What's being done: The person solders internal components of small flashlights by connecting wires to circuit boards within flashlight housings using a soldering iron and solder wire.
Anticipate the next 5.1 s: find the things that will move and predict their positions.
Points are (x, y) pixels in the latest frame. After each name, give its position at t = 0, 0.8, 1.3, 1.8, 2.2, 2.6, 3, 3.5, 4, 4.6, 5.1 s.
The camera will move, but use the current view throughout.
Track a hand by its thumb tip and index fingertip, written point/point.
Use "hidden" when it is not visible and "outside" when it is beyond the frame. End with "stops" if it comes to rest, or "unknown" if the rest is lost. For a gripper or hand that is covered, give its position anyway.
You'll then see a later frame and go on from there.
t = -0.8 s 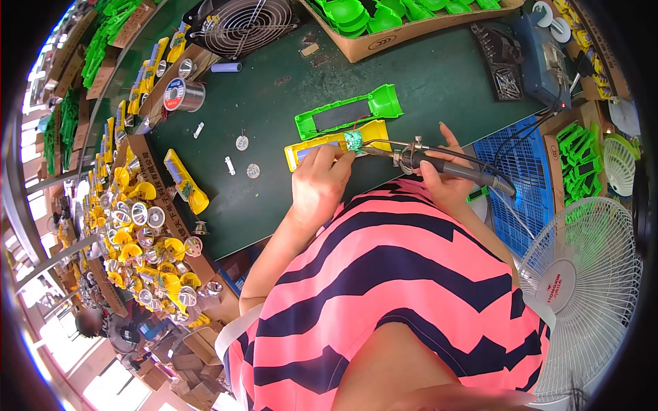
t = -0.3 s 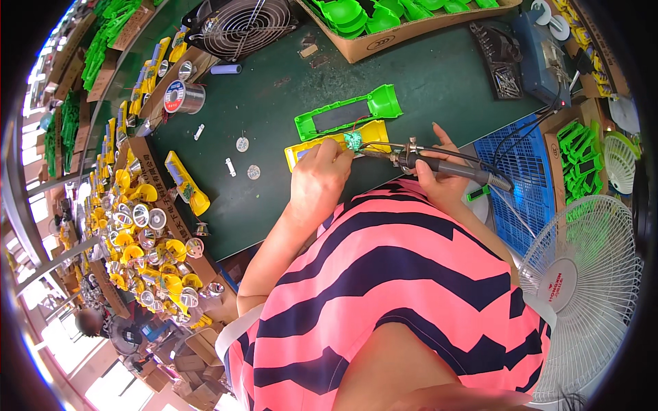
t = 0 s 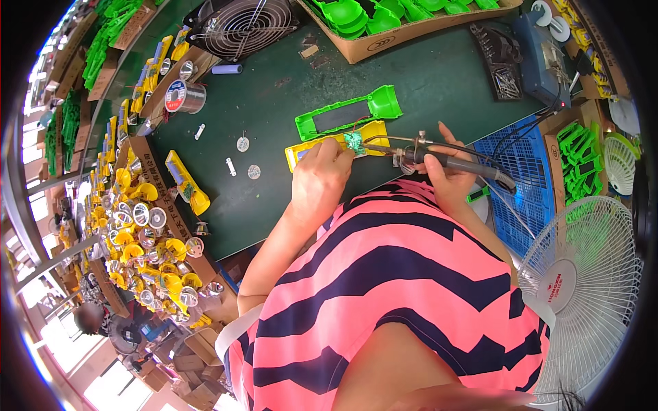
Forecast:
soldering iron: (439, 159) (480, 125) (483, 120) (472, 121) (476, 119) (492, 66) outside (447, 102) (419, 136) (413, 127) (421, 130)
yellow flashlight housing with circuit board: (337, 146) (339, 148) outside outside outside outside hidden hidden hidden hidden hidden
green flashlight housing half: (347, 113) (326, 117) outside outside outside outside hidden hidden hidden hidden hidden
yellow flashlight housing with circuit board: hidden hidden outside outside outside outside (334, 153) (329, 157) (338, 165) stops
green flashlight housing half: hidden outside outside outside outside outside outside (405, 93) (371, 139) stops
left hand: (346, 162)/(351, 156) (293, 143)/(285, 127) (333, 15)/outside outside outside unknown
right hand: (424, 156)/(429, 149) (469, 119)/(472, 108) (472, 106)/(474, 97) (464, 125)/(469, 116) (464, 116)/(470, 109) (480, 51)/(485, 38) outside (450, 115)/(450, 105) (413, 139)/(411, 125) (398, 130)/(398, 125) (412, 134)/(411, 123)

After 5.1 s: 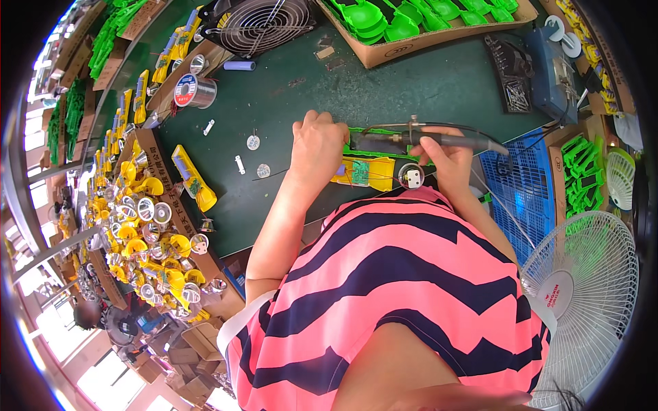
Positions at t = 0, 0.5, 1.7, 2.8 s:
soldering iron: (432, 139) (447, 144) (458, 147) (439, 163)
green flashlight housing half: (378, 142) (382, 143) (359, 138) (359, 138)
left hand: (337, 139)/(340, 140) (337, 139)/(340, 140) (369, 143)/(372, 143) (364, 142)/(368, 140)
right hand: (422, 142)/(422, 131) (424, 164)/(433, 137) (434, 149)/(441, 133) (413, 169)/(424, 141)

